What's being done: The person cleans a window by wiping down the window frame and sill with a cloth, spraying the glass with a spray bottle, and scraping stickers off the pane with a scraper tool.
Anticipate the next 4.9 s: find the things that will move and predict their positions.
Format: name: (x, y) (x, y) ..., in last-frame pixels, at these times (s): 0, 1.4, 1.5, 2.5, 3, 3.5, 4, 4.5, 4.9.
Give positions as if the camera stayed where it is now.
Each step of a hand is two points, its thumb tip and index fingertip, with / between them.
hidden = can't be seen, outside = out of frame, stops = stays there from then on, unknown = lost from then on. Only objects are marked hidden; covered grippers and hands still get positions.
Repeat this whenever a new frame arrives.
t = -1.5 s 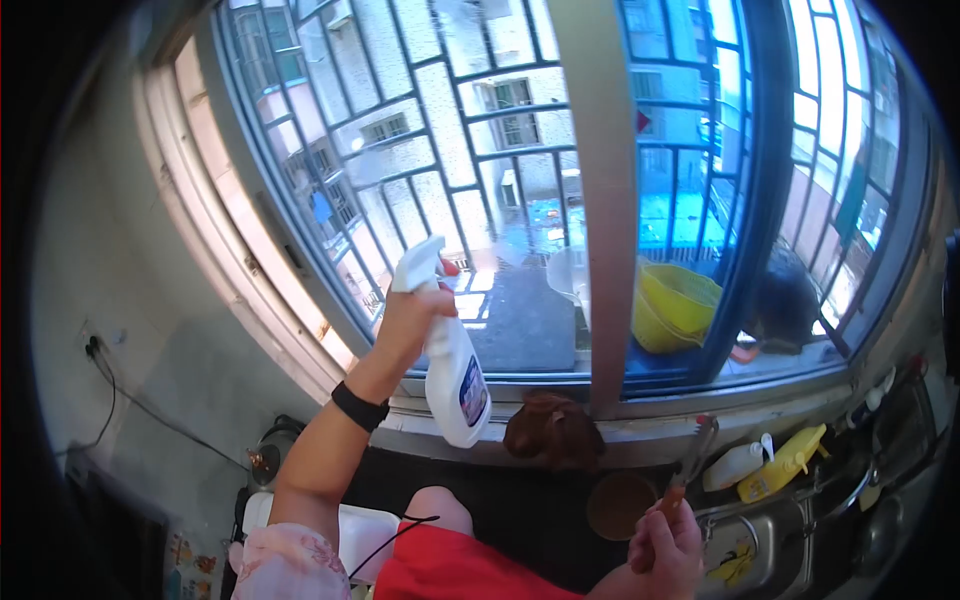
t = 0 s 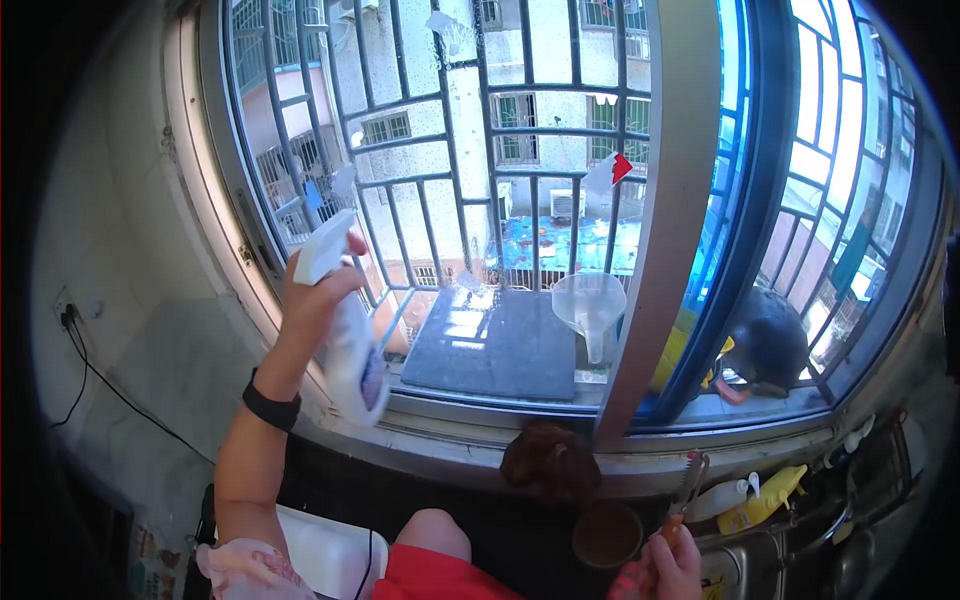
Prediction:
white spray bottle: (346, 333) (422, 478) (431, 484) (428, 515) stops
serrated metal scraper with wooden handle: (678, 510) (687, 505) (696, 506) (564, 480) (461, 237) (547, 152) (545, 97) (557, 138) (543, 139)
left hand: (353, 274)/(358, 250) (422, 456)/(410, 435) (431, 474)/(416, 448) (495, 540)/(552, 507) (459, 258)/(478, 260) (553, 163)/(525, 164) (549, 134)/(523, 129) (551, 149)/(525, 140) (543, 161)/(517, 154)
right hand: (660, 535)/(656, 543) (667, 537)/(668, 526) (680, 538)/(678, 528) (580, 578)/(611, 538) (623, 246)/(631, 224) (641, 237)/(638, 224) stops

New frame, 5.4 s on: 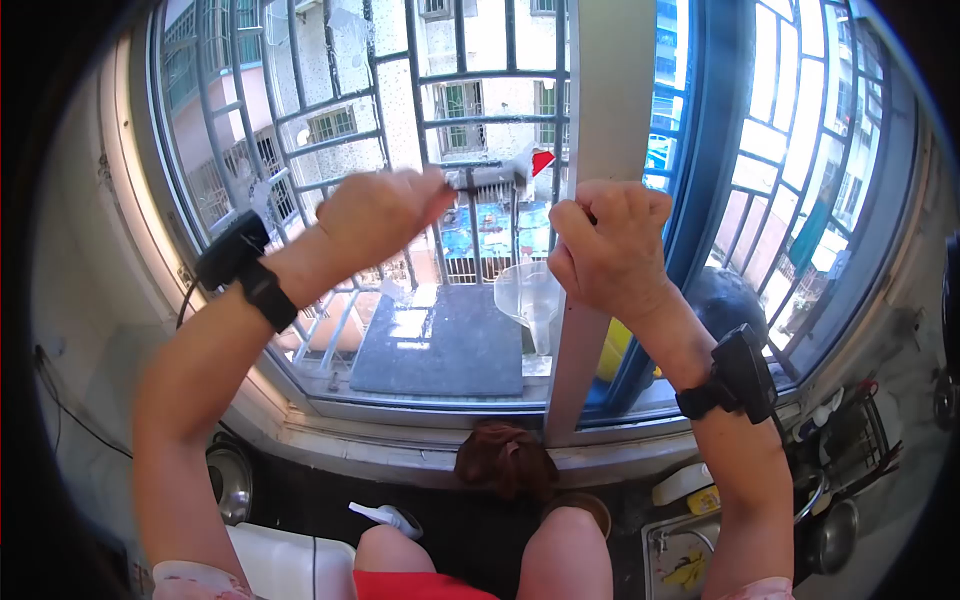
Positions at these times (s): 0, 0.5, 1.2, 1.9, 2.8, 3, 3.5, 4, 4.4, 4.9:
serrated metal scraper with wooden handle: (454, 184) (460, 253) (507, 248) (505, 262) (514, 264) (511, 230) (515, 269) (520, 279) (504, 290) (489, 261)
left hand: (443, 192)/(418, 186) (469, 274)/(469, 286) (513, 259)/(515, 287) (508, 271)/(504, 291) (516, 269)/(513, 288) (519, 246)/(519, 269) (524, 283)/(527, 309) (200, 228)/(178, 240) (217, 228)/(188, 239) (205, 236)/(192, 245)
right hand: (572, 239)/(564, 225) (572, 239)/(563, 222) (489, 333)/(520, 316) (484, 337)/(539, 278) (488, 333)/(546, 268) (490, 319)/(543, 251) (502, 350)/(538, 289) (527, 343)/(544, 291) (510, 362)/(519, 301) (486, 332)/(495, 274)

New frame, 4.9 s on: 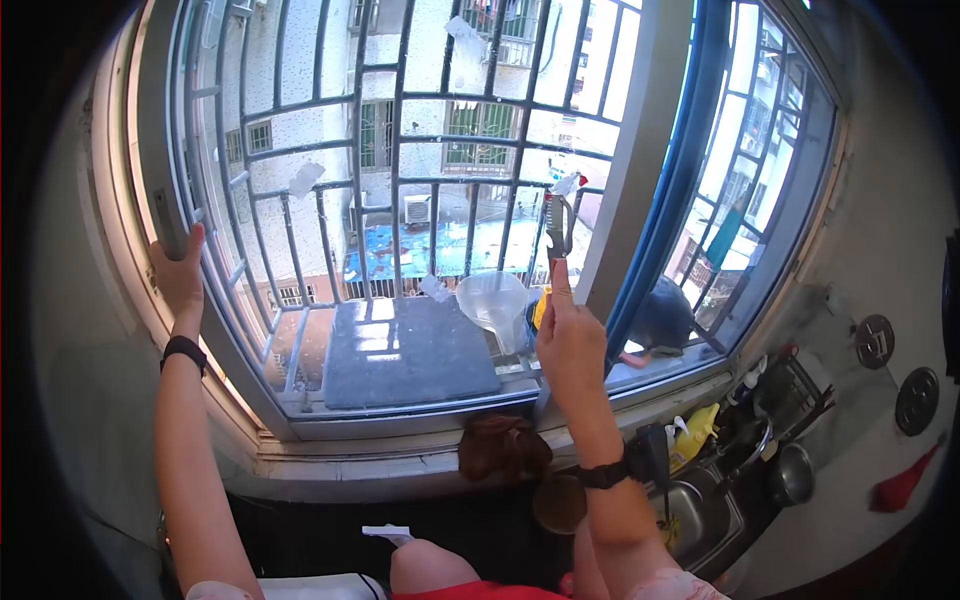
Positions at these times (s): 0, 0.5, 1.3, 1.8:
serrated metal scraper with wooden handle: (558, 255) (553, 264) (564, 210) (551, 257)
right hand: (552, 310)/(566, 264) (549, 302)/(566, 260) (550, 265)/(570, 225) (546, 290)/(566, 249)

